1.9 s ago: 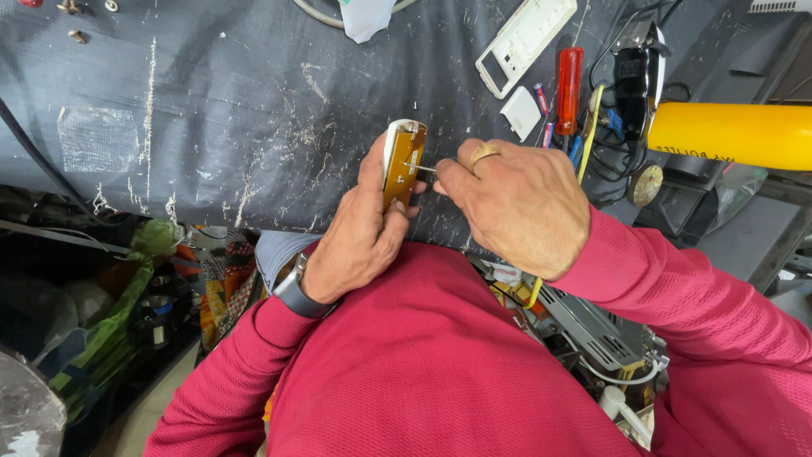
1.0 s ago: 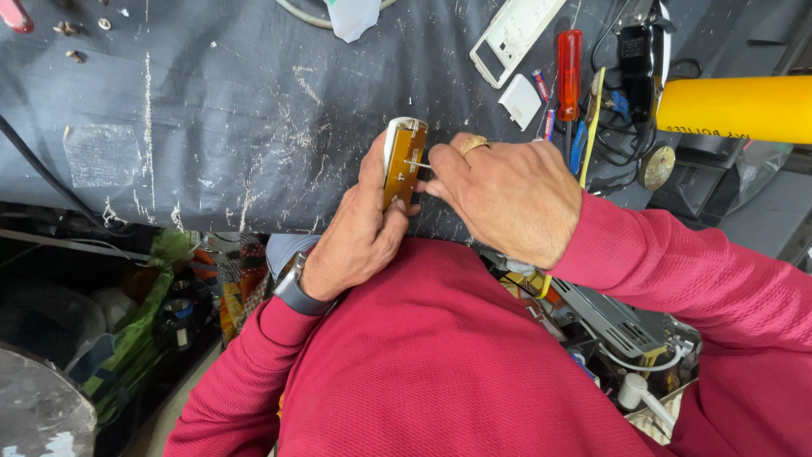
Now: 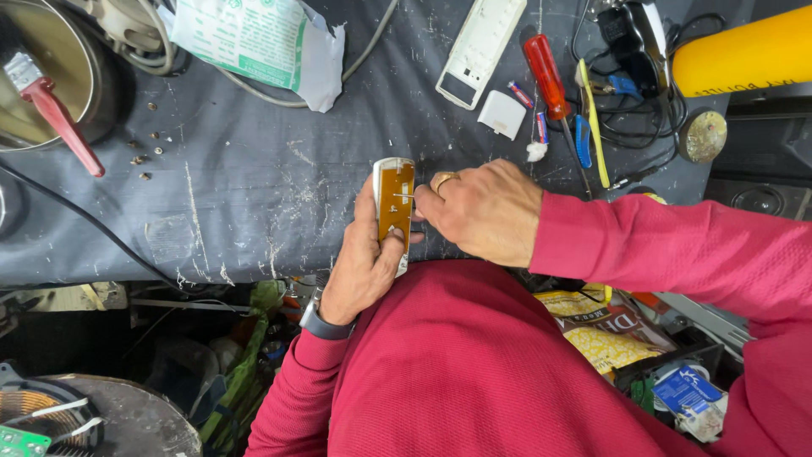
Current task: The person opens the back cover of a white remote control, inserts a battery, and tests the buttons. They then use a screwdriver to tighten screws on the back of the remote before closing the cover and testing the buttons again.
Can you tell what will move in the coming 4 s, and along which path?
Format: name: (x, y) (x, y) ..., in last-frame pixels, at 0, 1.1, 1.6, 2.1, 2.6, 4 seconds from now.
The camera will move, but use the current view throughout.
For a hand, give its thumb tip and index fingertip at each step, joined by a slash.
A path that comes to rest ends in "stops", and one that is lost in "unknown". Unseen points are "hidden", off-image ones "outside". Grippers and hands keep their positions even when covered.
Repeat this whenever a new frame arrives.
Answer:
white remote control body with orange circuit board: (395, 209) (391, 214) (362, 236) (361, 201) stops
small green screwdriver: (410, 197) (447, 205) (377, 150) (408, 223) (398, 223) (423, 228)
left hand: (392, 232)/(384, 166) (398, 230)/(376, 177) (370, 265)/(358, 206) (299, 216)/(361, 170) (309, 212)/(361, 170) (331, 205)/(354, 164)
right hand: (439, 217)/(435, 206) (442, 211)/(423, 183) (391, 157)/(392, 151) (393, 233)/(392, 224) (388, 237)/(388, 221) (408, 235)/(406, 219)

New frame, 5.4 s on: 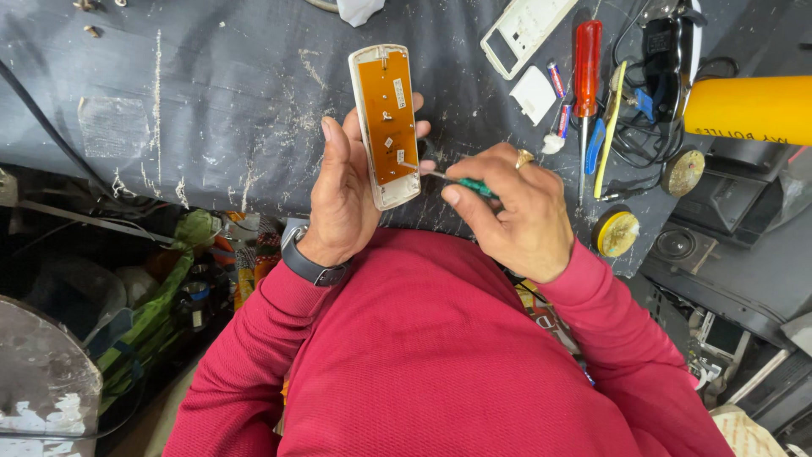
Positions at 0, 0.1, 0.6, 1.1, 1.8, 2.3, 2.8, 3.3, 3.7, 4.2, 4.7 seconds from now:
white remote control body with orange circuit board: (386, 126) (388, 127) (396, 129) (410, 128) (423, 121) (421, 117) (421, 113) (430, 119) (435, 114) (428, 116) (437, 113)
small green screwdriver: (459, 182) (431, 183) (430, 186) (440, 189) (441, 177) (461, 189) (455, 182) (476, 173) (491, 166) (509, 158) (523, 151)
left hand: (322, 123)/(393, 92) (325, 123)/(395, 91) (338, 127)/(401, 94) (379, 124)/(419, 88) (396, 115)/(442, 97) (396, 113)/(432, 85) (397, 105)/(436, 78) (409, 124)/(443, 97) (423, 132)/(449, 88) (409, 111)/(432, 73) (408, 82)/(455, 70)
right hand: (451, 190)/(458, 170) (451, 203)/(454, 187) (448, 207)/(443, 187) (444, 206)/(478, 197) (445, 194)/(487, 188) (458, 208)/(481, 179) (454, 196)/(483, 195) (463, 212)/(442, 173) (450, 199)/(428, 174) (501, 172)/(511, 144) (570, 113)/(591, 95)

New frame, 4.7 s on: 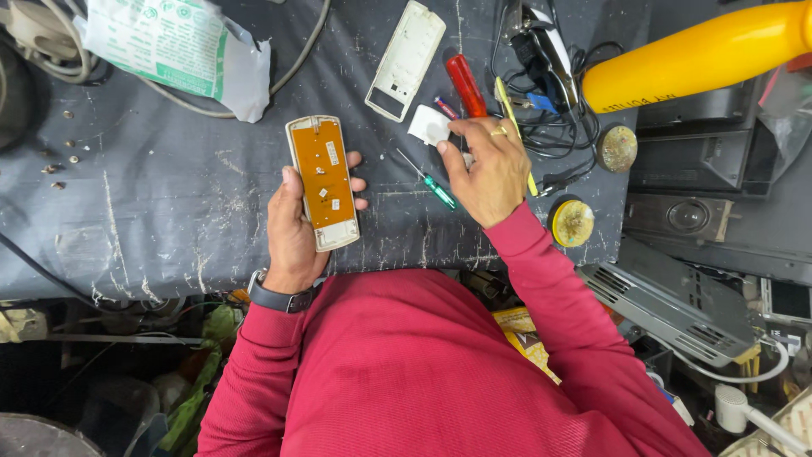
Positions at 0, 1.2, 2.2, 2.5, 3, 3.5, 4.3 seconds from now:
white remote control body with orange circuit board: (324, 182) (304, 178) (267, 185) (267, 186) (275, 176) (281, 176) (286, 173)
white remote back cover: (405, 61) (391, 159) (353, 135) (371, 64) (379, 89) stops
blue and red AAA battery: (445, 108) (445, 108) (445, 108) (445, 108) (445, 108) (445, 108) (446, 139)
blue and red AAA battery: (458, 147) (458, 147) (458, 147) (458, 147) (458, 147) (464, 133) (448, 163)
left hand: (283, 167)/(331, 144) (302, 172)/(312, 147) (295, 186)/(272, 155) (200, 191)/(265, 146) (225, 182)/(277, 144) (231, 179)/(281, 144) (236, 178)/(288, 139)
right hand: (444, 146)/(453, 127) (394, 164)/(389, 151) (378, 177)/(385, 120) (383, 120)/(384, 77) (454, 105)/(457, 88) (463, 143)/(467, 124) (459, 157)/(435, 137)

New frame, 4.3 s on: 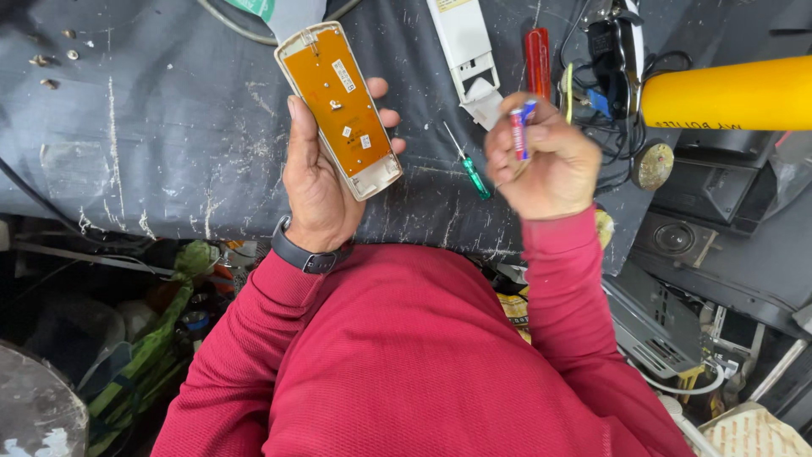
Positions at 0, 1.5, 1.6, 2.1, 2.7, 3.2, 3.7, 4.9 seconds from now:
white remote control body with orange circuit board: (339, 110) (336, 105) (336, 108) (333, 111) (335, 105) (354, 117) (368, 117) (415, 92)
blue and red AAA battery: (525, 110) (390, 164) (395, 161) (394, 167) (399, 166) (391, 187) (401, 183) hidden
blue and red AAA battery: (519, 137) hidden hidden (451, 180) (483, 166) (402, 174) (397, 176) hidden
left hand: (284, 104)/(348, 70) (300, 129)/(348, 86) (295, 128)/(354, 90) (280, 130)/(334, 76) (280, 117)/(342, 76) (300, 106)/(369, 83) (318, 100)/(396, 94) (418, 161)/(400, 101)
right hand: (533, 133)/(511, 105) (398, 197)/(384, 182) (392, 196)/(382, 185) (410, 186)/(417, 163) (459, 189)/(466, 150) (418, 184)/(407, 163) (423, 181)/(406, 167) (427, 159)/(418, 132)

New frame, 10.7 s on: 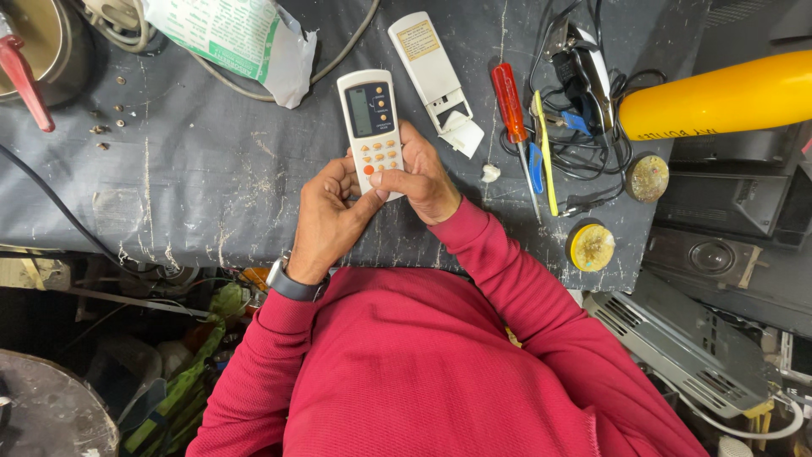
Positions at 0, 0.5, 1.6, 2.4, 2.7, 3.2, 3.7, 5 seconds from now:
right hand: (381, 178)/(368, 129) (381, 175)/(365, 132) (369, 165)/(361, 135) (358, 149)/(362, 115) (366, 153)/(359, 121) (363, 173)/(357, 121) stops

